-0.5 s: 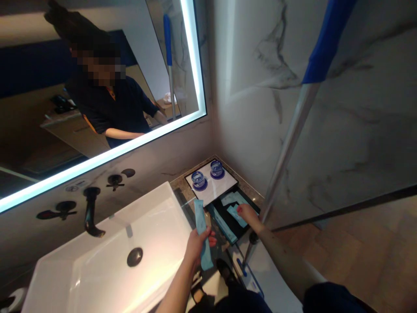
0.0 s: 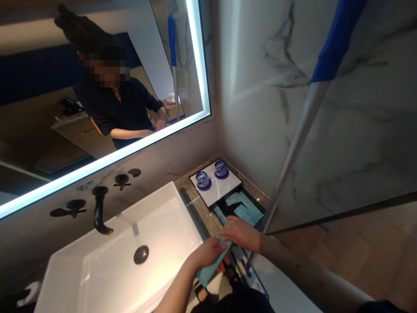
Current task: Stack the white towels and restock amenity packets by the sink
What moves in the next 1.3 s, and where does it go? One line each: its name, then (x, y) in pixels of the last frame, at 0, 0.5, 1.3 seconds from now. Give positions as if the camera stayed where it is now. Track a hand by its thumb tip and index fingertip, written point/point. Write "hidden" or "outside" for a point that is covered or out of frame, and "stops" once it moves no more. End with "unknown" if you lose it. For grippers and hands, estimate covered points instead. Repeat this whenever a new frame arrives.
long light-blue amenity packet: (215, 262) (224, 239) (233, 217)
left hand: (230, 246)/(228, 257) (194, 222)/(194, 220) (188, 242)/(185, 237)

